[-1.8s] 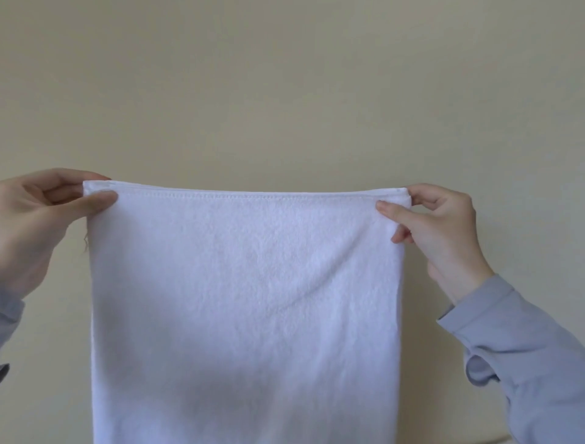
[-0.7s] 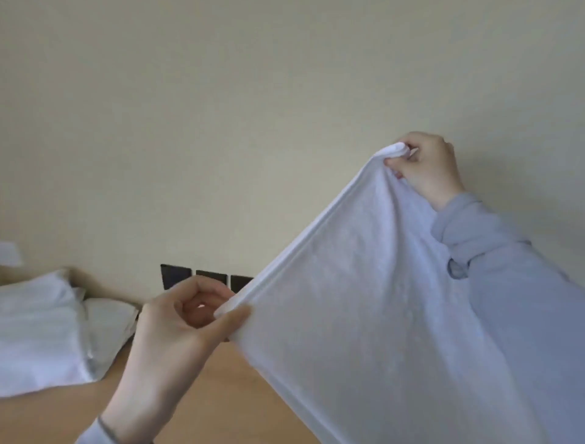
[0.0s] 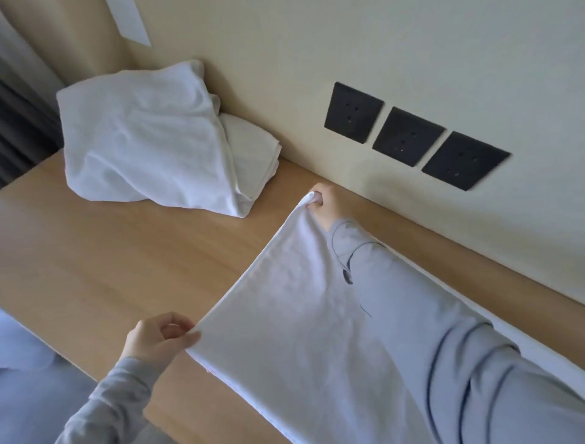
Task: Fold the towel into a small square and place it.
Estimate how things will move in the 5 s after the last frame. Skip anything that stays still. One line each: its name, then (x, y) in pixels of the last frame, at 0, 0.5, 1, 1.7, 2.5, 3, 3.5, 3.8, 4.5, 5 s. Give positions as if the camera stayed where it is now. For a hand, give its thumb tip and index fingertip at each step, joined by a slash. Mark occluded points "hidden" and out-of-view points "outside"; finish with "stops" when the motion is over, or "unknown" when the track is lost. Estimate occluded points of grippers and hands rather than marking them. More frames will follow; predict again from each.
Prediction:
white towel with embossed logo: (352, 375) (389, 362) (389, 362) (389, 362) (389, 362) (389, 362) (389, 362) (389, 362) (400, 394) (399, 377)
left hand: (197, 337)/(194, 332) (250, 298)/(243, 283) (231, 305)/(221, 274) (245, 300)/(239, 272) (332, 331)/(331, 297) (355, 340)/(341, 306) (397, 381)/(381, 339) (431, 364)/(417, 326) (414, 357)/(394, 316) (480, 388)/(473, 346)
right hand: (319, 201)/(312, 201) (245, 243)/(234, 228) (279, 222)/(288, 195) (292, 291)/(299, 264) (338, 338)/(349, 313) (430, 401)/(443, 386) outside (436, 375)/(435, 341) outside outside

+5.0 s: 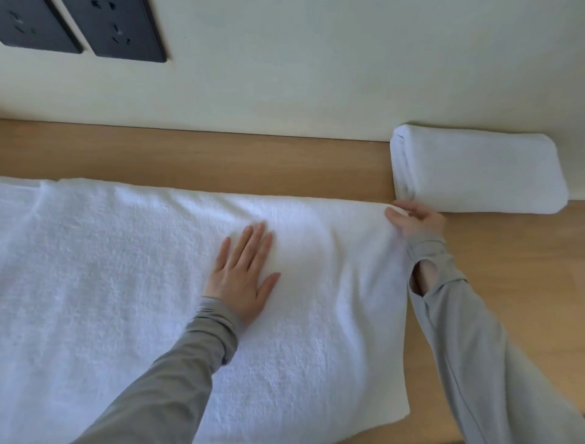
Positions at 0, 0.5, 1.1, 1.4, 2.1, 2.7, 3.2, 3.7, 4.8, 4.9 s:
white towel with embossed logo: (174, 311) (172, 301) (172, 301) (192, 312) (167, 310) (155, 312) (171, 295) (172, 297) (179, 297) (179, 297)
left hand: (275, 268)/(266, 232) (272, 269)/(264, 233) (274, 269)/(265, 230) (291, 283)/(283, 251) (329, 346)/(333, 356) (331, 355)/(343, 373) outside/(394, 388) (382, 419)/(376, 382) (400, 418)/(400, 369) (399, 424)/(396, 378)
right hand: (384, 210)/(389, 203) (266, 240)/(267, 219) (396, 302)/(406, 289) (387, 362)/(394, 365) (383, 362)/(390, 347) (370, 344)/(375, 332) (391, 423)/(386, 401) (401, 395)/(398, 414) (386, 214)/(382, 192) (318, 253)/(311, 226)

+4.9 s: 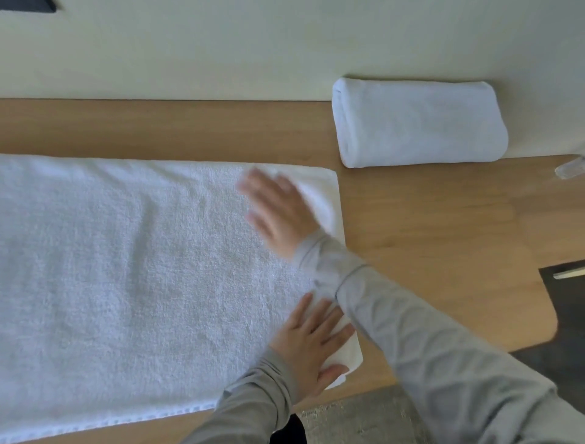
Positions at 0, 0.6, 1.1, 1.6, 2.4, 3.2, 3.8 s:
white towel with embossed logo: (137, 279) (137, 279) (137, 279) (137, 279) (124, 276) (129, 279) (80, 276)
left hand: (344, 370)/(344, 329) (346, 367)/(349, 323) (348, 363)/(356, 315) (282, 294)/(263, 263) (275, 348)/(230, 403) (314, 353)/(306, 369) outside
right hand: (250, 210)/(242, 184) (272, 229)/(266, 199) (326, 245)/(338, 215) (281, 246)/(280, 212) (306, 179)/(304, 165) (307, 158)/(307, 142) (110, 24)/(106, 28)

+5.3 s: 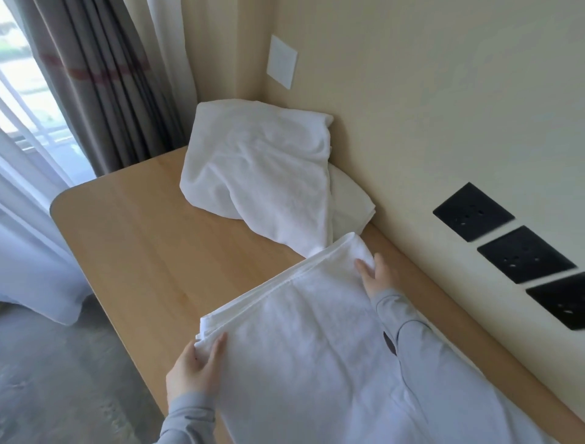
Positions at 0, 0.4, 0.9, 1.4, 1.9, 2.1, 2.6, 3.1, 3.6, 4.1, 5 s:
white towel with embossed logo: (329, 366) (373, 407) (389, 430) (395, 420) (393, 410) (390, 406) (392, 407) (386, 407) (379, 412) (379, 412) (371, 402)
left hand: (218, 333)/(211, 359) (273, 381)/(269, 399) (278, 376)/(255, 360) (285, 371)/(269, 382) (272, 356)/(263, 370) (269, 363)/(264, 353) (264, 365)/(265, 363) (276, 359)/(276, 340) (329, 382)/(314, 341) (335, 384)/(314, 338) outside
right hand: (357, 259)/(373, 256) (399, 283)/(407, 288) (378, 288)/(369, 272) (347, 303)/(349, 299) (347, 294)/(354, 285) (352, 296)/(358, 285) (368, 282)/(365, 274) (375, 279)/(364, 258) (406, 297)/(409, 274) (472, 369)/(480, 340) (508, 403)/(511, 399)

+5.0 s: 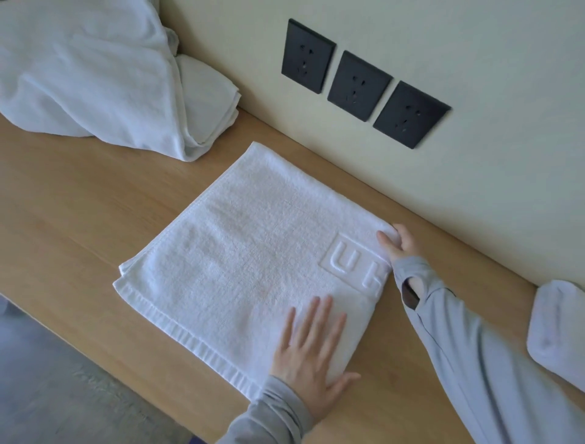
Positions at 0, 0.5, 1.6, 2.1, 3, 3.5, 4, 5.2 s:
white towel with embossed logo: (270, 270) (274, 276) (302, 294) (309, 292) (309, 292) (312, 295) (338, 253) (336, 234)
left hand: (354, 373)/(333, 314) (264, 303)/(246, 284) (280, 205)/(261, 206) (274, 260)/(280, 229) (181, 360)/(233, 291) (205, 323)/(229, 284) (271, 204)/(249, 201) (300, 162)/(289, 155)
right hand: (378, 232)/(384, 230) (382, 223)/(385, 229) (389, 331)/(391, 356) (352, 318)/(373, 293) outside/(364, 378) (361, 421)/(376, 371) (439, 301)/(445, 308) (431, 229)/(437, 245)

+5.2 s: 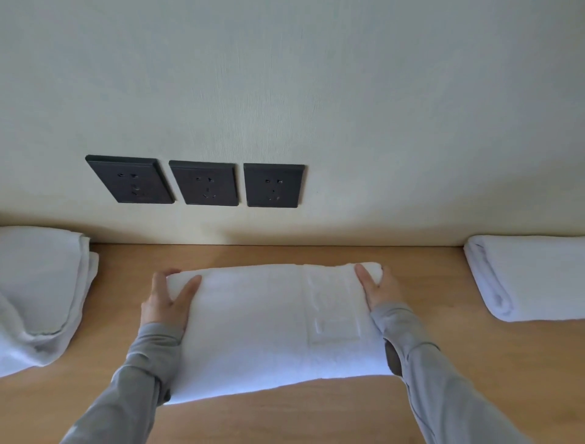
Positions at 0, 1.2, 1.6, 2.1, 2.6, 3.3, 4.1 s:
white towel with embossed logo: (276, 325) (279, 332) (279, 332) (279, 332) (282, 332) (283, 335) (289, 331)
left hand: (195, 277)/(180, 274) (237, 322)/(223, 275) (252, 402)/(275, 315) (209, 417)/(210, 321) (163, 342)/(161, 354) (143, 338)/(150, 354) (171, 271)/(163, 277)
right hand: (356, 264)/(370, 270) (333, 314)/(336, 278) (284, 399)/(280, 311) (349, 409)/(342, 318) (406, 335)/(397, 353) (421, 330)/(407, 360) (384, 255)/(393, 255)

